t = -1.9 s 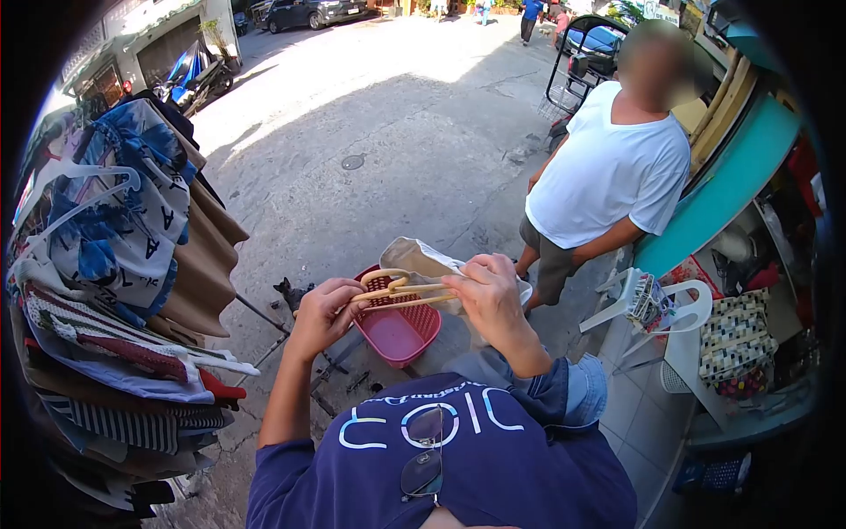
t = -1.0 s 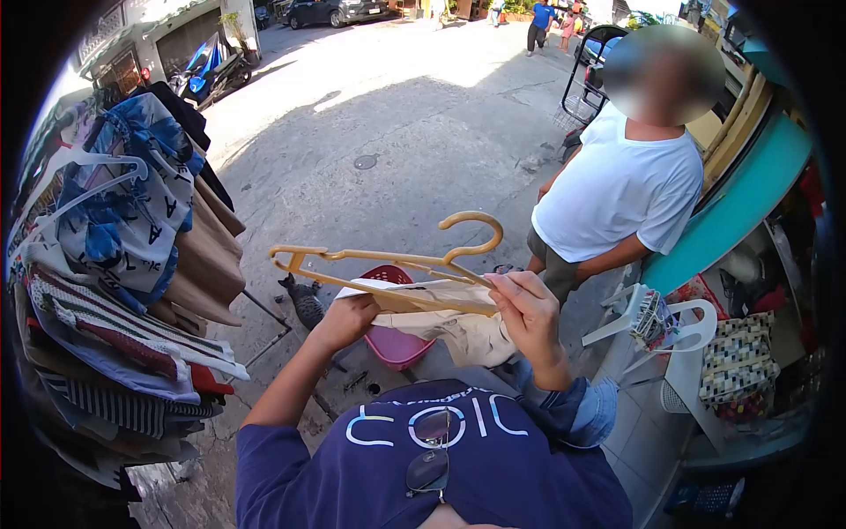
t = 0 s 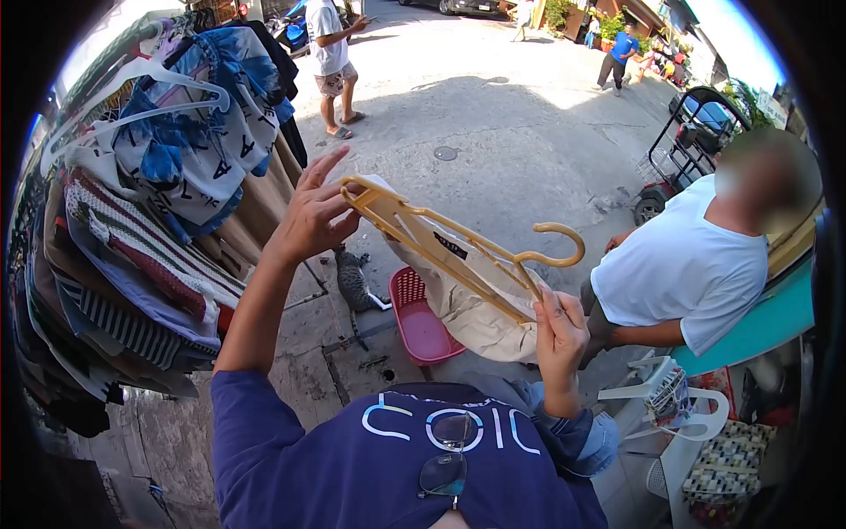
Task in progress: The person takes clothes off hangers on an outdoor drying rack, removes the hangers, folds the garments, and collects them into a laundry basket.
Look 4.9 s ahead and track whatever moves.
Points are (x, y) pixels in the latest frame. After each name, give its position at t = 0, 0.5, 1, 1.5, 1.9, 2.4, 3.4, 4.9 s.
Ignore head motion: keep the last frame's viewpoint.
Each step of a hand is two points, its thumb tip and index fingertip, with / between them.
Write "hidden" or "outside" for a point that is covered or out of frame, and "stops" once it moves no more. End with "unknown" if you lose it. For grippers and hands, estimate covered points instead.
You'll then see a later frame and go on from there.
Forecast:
yellow plastic hanger: (465, 251) (458, 259) (438, 275) (436, 286) (454, 297) (491, 292) (465, 323) (425, 379)
beige shorts: (469, 298) (470, 308) (471, 338) (464, 348) (466, 351) (483, 344) (474, 344) (405, 329)
blue denim shorts: (579, 436) (577, 447) (576, 465) (564, 482) (562, 483) (564, 478) (582, 459) (550, 433)
left hand: (349, 209)/(363, 199) (326, 224)/(331, 212) (333, 225)/(341, 218) (345, 232)/(352, 225) (370, 270)/(371, 266) (403, 276)/(402, 269) (451, 312)/(465, 295) (421, 385)/(436, 360)
right hand: (539, 307)/(544, 284) (523, 314)/(530, 291) (514, 341)/(517, 318) (506, 358)/(507, 331) (514, 356)/(513, 332) (546, 339)/(550, 320) (504, 363)/(500, 337) (434, 368)/(440, 363)

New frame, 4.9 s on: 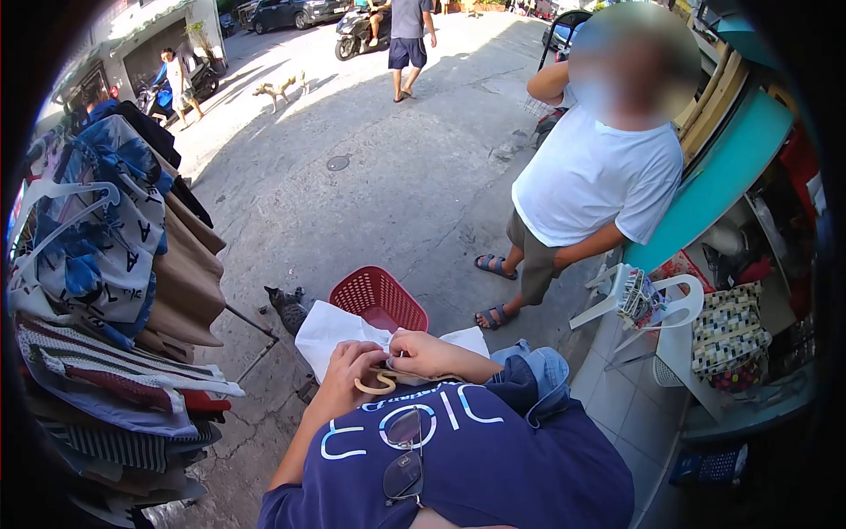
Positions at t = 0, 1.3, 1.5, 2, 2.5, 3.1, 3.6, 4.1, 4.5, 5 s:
yellow plastic hanger: (386, 380) (360, 378) (365, 375) (354, 368) (340, 382) (318, 373) (322, 390) (329, 380) (324, 366) (293, 365)
beige shorts: (346, 341) (303, 349) (303, 350) (299, 374) (334, 380) (325, 388) (299, 380) (314, 382) (314, 371) (317, 360)
blue denim shorts: (529, 380) (501, 375) (502, 377) (505, 377) (490, 373) (458, 348) (455, 345) (463, 349) (470, 353) (483, 357)
left hand: (383, 387)/(385, 358) (359, 385)/(357, 371) (360, 379)/(359, 366) (351, 354)/(347, 350) (334, 366)/(341, 376) (307, 381)/(310, 382) (297, 378)/(299, 372) (311, 366)/(308, 351) (320, 368)/(310, 352) (274, 360)/(270, 357)
right hand: (391, 367)/(395, 360) (352, 364)/(347, 354) (349, 361)/(346, 367) (358, 362)/(342, 346) (349, 368)/(345, 364) (314, 368)/(319, 358) (308, 375)/(305, 368) (314, 363)/(305, 352) (328, 356)/(323, 352) (340, 362)/(327, 349)

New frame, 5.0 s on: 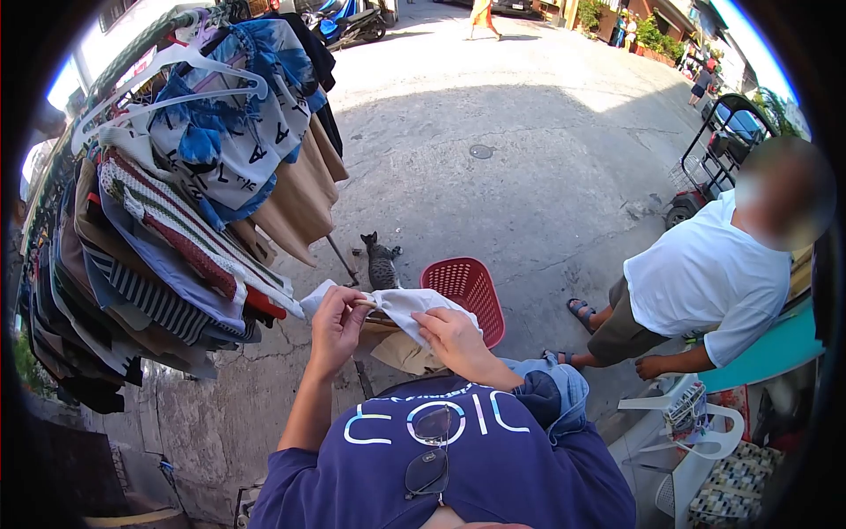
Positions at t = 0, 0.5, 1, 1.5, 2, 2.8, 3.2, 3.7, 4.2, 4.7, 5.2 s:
yellow plastic hanger: (378, 317) (365, 310) (392, 297) (393, 314) (403, 317) (402, 313) (398, 318) (400, 312) (406, 310) (409, 314) (404, 320)
blue denim shorts: (549, 394) (549, 409) (553, 423) (556, 434) (564, 434) (560, 432) (558, 433) (544, 431) (549, 437) (556, 434) (555, 430)
white plastic hanger: (169, 79) (169, 79) (169, 79) (175, 81) (185, 74) (217, 39) (220, 52) stops
left hand: (364, 305)/(362, 300) (354, 292)/(352, 284) (289, 211)/(289, 194) (114, 105)/(115, 87) (118, 97)/(115, 93) (171, 81)/(163, 74) (174, 99)/(169, 87) (176, 95)/(173, 82) (178, 102)/(173, 88) (196, 141)/(169, 144) (366, 259)/(346, 234)
right hand: (422, 336)/(416, 318) (429, 341)/(431, 328) (441, 335)/(455, 336) (447, 347)/(463, 350) (458, 349)/(473, 353) (455, 347)/(468, 346) (453, 346)/(467, 347) (446, 342)/(460, 345) (453, 344)/(465, 344) (457, 347)/(466, 342) (453, 351)/(463, 349)

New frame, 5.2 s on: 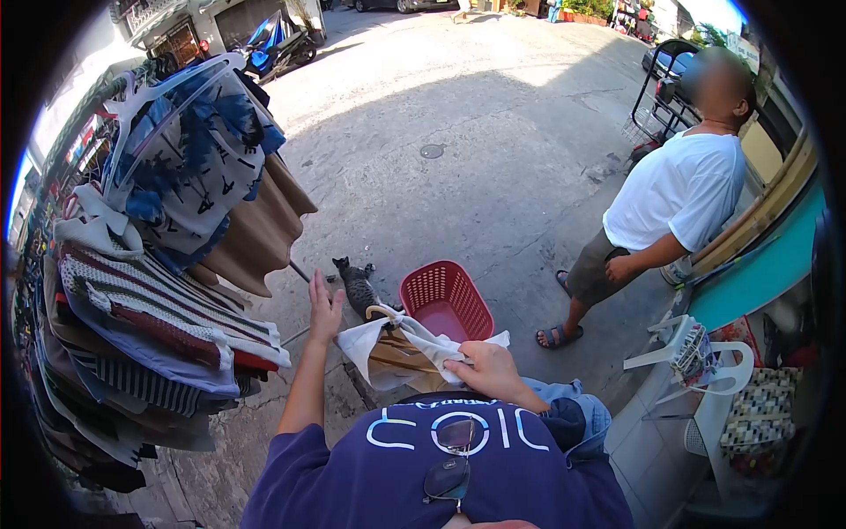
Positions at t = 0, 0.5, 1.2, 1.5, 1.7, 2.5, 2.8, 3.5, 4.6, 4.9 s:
yellow plastic hanger: (394, 346) (397, 361) (386, 378) (396, 351) (396, 350) (343, 322) (362, 295) (183, 54) hidden hidden
beige shorts: (403, 353) (415, 363) (404, 371) (404, 360) (406, 354) (377, 331) (385, 312) (225, 140) (196, 168) (196, 168)
blue denim shorts: (571, 418) (580, 399) (573, 372) (581, 365) (581, 361) (556, 380) (561, 386) (555, 418) (579, 396) (536, 346)
left hand: (342, 291)/(316, 269) (369, 331)/(366, 312) (353, 342)/(344, 334) (348, 367)/(352, 364) (363, 381)/(349, 359) (305, 333)/(297, 327) (304, 321)/(297, 317) (130, 136)/(128, 152) (506, 405)/(523, 389) (509, 325)/(512, 332)
right hand: (451, 366)/(459, 361) (455, 366)/(468, 360) (440, 370)/(452, 362) (449, 343)/(460, 333) (450, 334)/(460, 324) (435, 306)/(446, 304) (464, 291)/(476, 293) (527, 292)/(546, 265) (485, 248)/(494, 239) (499, 322)/(491, 315)

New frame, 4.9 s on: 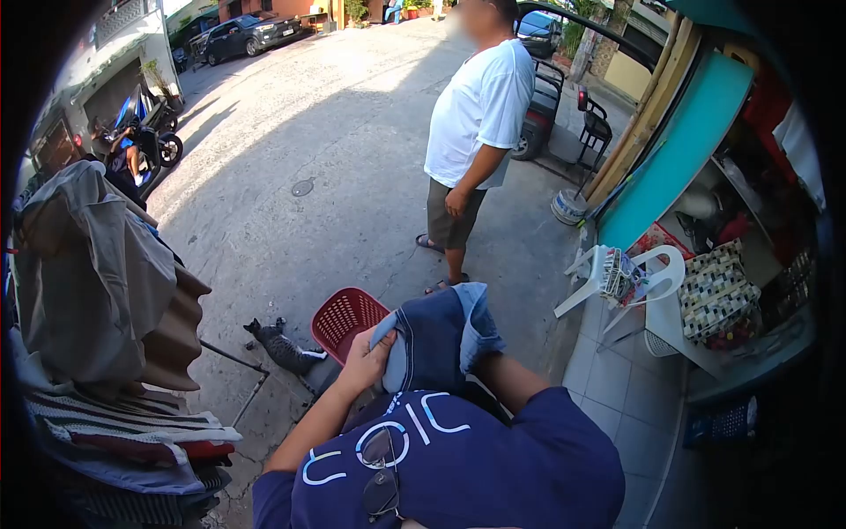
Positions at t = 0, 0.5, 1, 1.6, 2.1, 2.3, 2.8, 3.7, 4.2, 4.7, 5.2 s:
blue denim shorts: (436, 337) (393, 322) (360, 334) (301, 321) (313, 345) (314, 367) (252, 415) (298, 422) (259, 446) (244, 473) (182, 456)
left hand: (394, 330)/(403, 335) (401, 370)/(390, 341) (311, 317)/(323, 310) (269, 330)/(248, 319) (282, 385)/(256, 365) (246, 411)/(238, 406) (186, 433)/(179, 428) unknown
right hand: (396, 329)/(388, 324) (413, 280)/(396, 279) (354, 332)/(352, 322) (360, 288)/(352, 286) (324, 271)/(321, 280) (319, 280)/(315, 294) (302, 350)/(301, 342) (244, 353)/(282, 357) (214, 381)/(229, 396) (199, 403)/(195, 408) (247, 482)/(208, 450)

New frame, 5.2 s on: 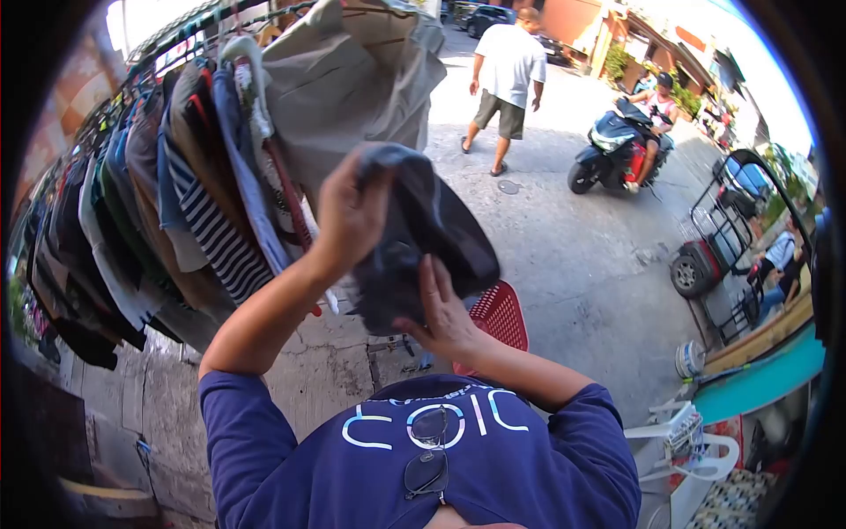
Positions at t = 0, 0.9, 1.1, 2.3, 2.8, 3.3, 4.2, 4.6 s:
blue denim shorts: (416, 238) (502, 251) (524, 267) (540, 239) (540, 241) (503, 256) (489, 313) (485, 313)
left hand: (390, 164)/(401, 158) (421, 167)/(433, 175) (484, 217)/(484, 223) (535, 215)/(523, 201) (511, 232)/(501, 215) (481, 219)/(472, 206) (355, 89)/(345, 72) (296, 66)/(293, 60)
right hand: (402, 317)/(430, 258) (583, 242)/(591, 243) (589, 248)/(597, 248) (581, 251)/(539, 239) (577, 226)/(548, 216) (538, 246)/(534, 250) (513, 262)/(502, 259) (505, 269)/(495, 266)

